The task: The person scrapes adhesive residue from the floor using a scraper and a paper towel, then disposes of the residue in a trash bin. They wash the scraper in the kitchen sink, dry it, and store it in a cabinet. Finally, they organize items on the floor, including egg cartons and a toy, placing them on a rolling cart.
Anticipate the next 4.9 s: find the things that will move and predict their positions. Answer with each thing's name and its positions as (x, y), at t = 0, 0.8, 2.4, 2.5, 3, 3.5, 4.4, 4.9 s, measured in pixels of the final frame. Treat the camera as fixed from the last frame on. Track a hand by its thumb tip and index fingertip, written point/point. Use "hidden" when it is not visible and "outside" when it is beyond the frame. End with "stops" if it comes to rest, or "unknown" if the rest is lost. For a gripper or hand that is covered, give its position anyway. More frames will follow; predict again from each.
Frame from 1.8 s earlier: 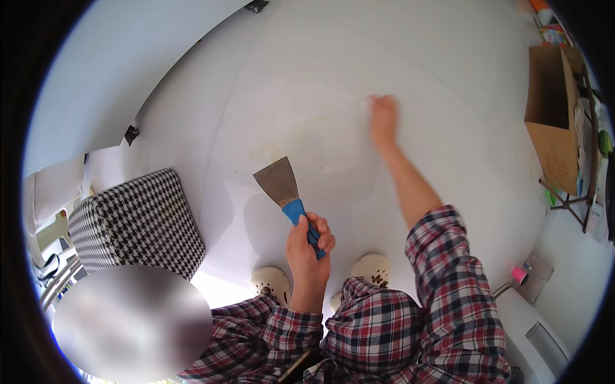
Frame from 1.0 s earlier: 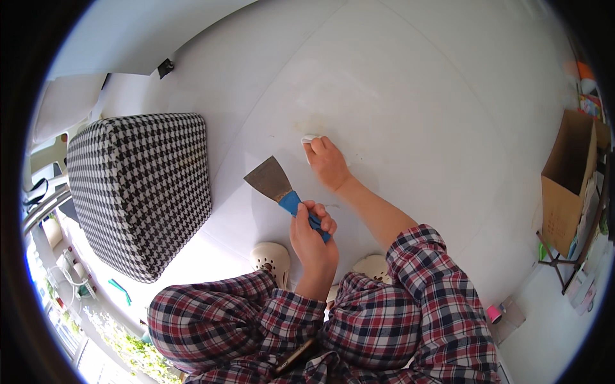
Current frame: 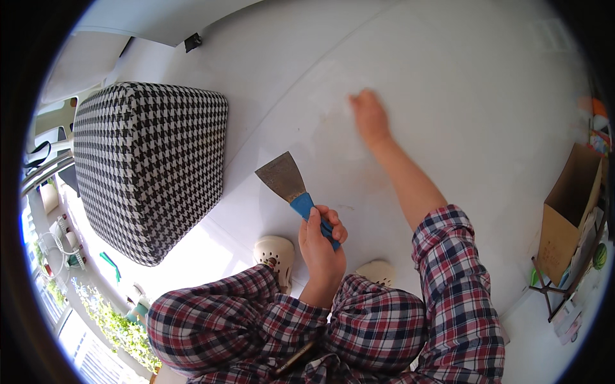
blue-handled metal scraper: (298, 196) (315, 187) (296, 198) (301, 195) (282, 207) (278, 219) (325, 199) (336, 188)
crumpled white paper towel: (352, 100) (359, 74) (406, 132) (336, 181) (311, 117) (321, 88) (353, 208) (309, 131)
left hand: (312, 210)/(326, 211) (329, 202)/(342, 204) (310, 207)/(322, 206) (312, 207)/(324, 207) (297, 217)/(310, 216) (298, 225)/(309, 224) (335, 211)/(346, 211) (348, 200)/(360, 203)
right hand: (351, 99)/(359, 106) (360, 77)/(367, 81) (391, 145)/(390, 146) (346, 181)/(346, 176) (322, 112)/(327, 113) (331, 91)/(336, 94) (351, 215)/(354, 212) (314, 147)/(317, 144)

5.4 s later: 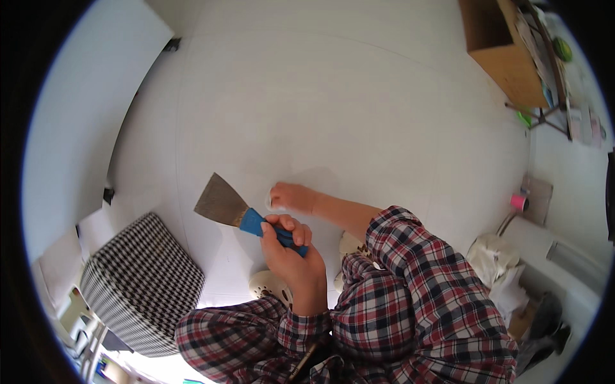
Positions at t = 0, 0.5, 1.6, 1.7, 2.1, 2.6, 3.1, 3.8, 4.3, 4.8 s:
blue-handled metal scraper: (245, 218) (231, 226) (336, 75) (337, 64) (392, 13) (498, 19) (513, 51) (501, 59) (492, 59) (491, 60)
crumpled white paper towel: (272, 202) (442, 122) (350, 50) (320, 73) (417, 72) (455, 83) (497, 97) (506, 104) (497, 90) (498, 88)
left hand: (265, 224)/(279, 221) (262, 246)/(284, 246) (345, 80)/(351, 79) (345, 69)/(352, 69) (396, 21)/(402, 25) (496, 19)/(503, 32) (509, 48)/(513, 58) (500, 57)/(501, 65) (492, 57)/(492, 65) (491, 58)/(491, 67)
right hand: (282, 194)/(280, 193) (438, 120)/(439, 112) (348, 53)/(346, 52) (327, 70)/(326, 71) (418, 73)/(417, 71) (458, 79)/(458, 81) (500, 98)/(500, 98) (506, 103)/(506, 104) (494, 88)/(494, 88) (495, 85)/(494, 86)

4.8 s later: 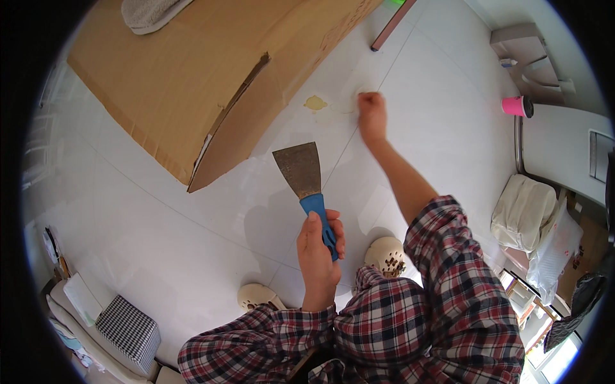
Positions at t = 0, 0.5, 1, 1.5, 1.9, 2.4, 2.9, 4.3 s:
blue-handled metal scraper: (310, 196) (312, 197) (313, 196) (309, 198) (307, 201) (309, 204) (300, 207) (298, 204)
crumpled white paper towel: (363, 93) (334, 118) (364, 101) (362, 90) (321, 95) (312, 97) (310, 102) (338, 143)
right hand: (355, 102)/(356, 102) (344, 120)/(340, 116) (366, 107)/(367, 106) (357, 97)/(360, 97) (330, 98)/(327, 96) (319, 103)/(317, 102) (318, 111)/(315, 108) (345, 140)/(350, 140)

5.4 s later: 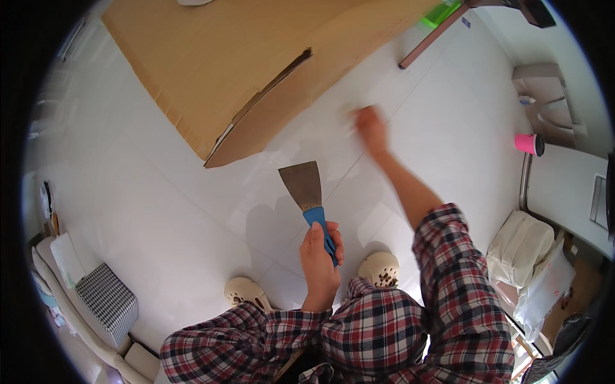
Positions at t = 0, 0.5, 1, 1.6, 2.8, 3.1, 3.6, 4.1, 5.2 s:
blue-handled metal scraper: (312, 208) (308, 207) (304, 214) (278, 238) (307, 216) (374, 209) outside hidden hidden
crumpled white paper towel: (352, 116) (291, 149) (338, 99) (370, 115) (389, 149) (502, 209) (456, 237) (405, 359) outside
left hand: (313, 223)/(333, 227) (312, 223)/(332, 226) (304, 228)/(325, 230) (284, 247)/(302, 242) (309, 232)/(330, 232) (360, 230)/(392, 240) outside unknown
right hand: (357, 122)/(355, 119) (306, 140)/(303, 138) (333, 113)/(331, 110) (368, 122)/(366, 119) (399, 161)/(401, 164) (502, 216)/(504, 203) (454, 250)/(456, 242) (402, 378)/(405, 366) outside

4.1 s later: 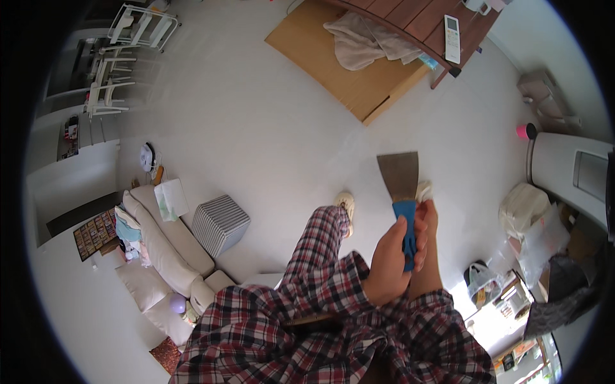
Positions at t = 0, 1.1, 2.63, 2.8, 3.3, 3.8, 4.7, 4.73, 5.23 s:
blue-handled metal scraper: (404, 203) (540, 334) (530, 293) (528, 307) (514, 357) outside (195, 315) (183, 305) (121, 190)
crumpled white paper towel: (424, 190) (462, 306) hidden hidden hidden hidden hidden hidden hidden
trash bin with plastic liner: (482, 283) (482, 283) (498, 264) (484, 267) (414, 294) (398, 272) (254, 107) (252, 98) (246, 39)
left hand: (399, 222)/(422, 233) (534, 335)/(527, 345) (531, 295)/(522, 302) (529, 309)/(520, 316) (517, 354)/(509, 361) outside (202, 317)/(197, 308) (190, 307)/(186, 297) (125, 192)/(124, 182)
right hand: (424, 202)/(425, 197) (460, 308)/(460, 304) (487, 264)/(484, 261) (470, 267)/(467, 264) (404, 276)/(405, 268) (398, 234)/(407, 231) (294, 99)/(300, 104) (292, 91)/(299, 96) (268, 36)/(270, 43)

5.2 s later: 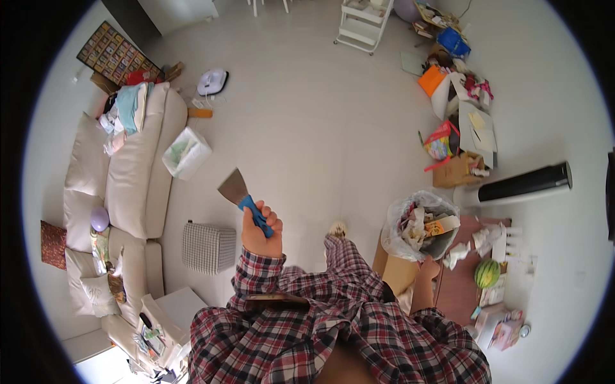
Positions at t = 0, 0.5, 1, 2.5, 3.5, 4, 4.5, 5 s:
blue-handled metal scraper: (245, 200) (254, 96) (289, 8) outside outside outside outside outside
trash bin with plastic liner: (423, 227) (397, 122) (369, 40) outside outside outside outside outside
left hand: (247, 209)/(260, 204) (255, 100)/(267, 96) (288, 12)/(297, 11) outside outside outside outside outside
right hand: (430, 255)/(425, 261) (411, 144)/(409, 149) (386, 53)/(384, 55) outside outside outside outside outside

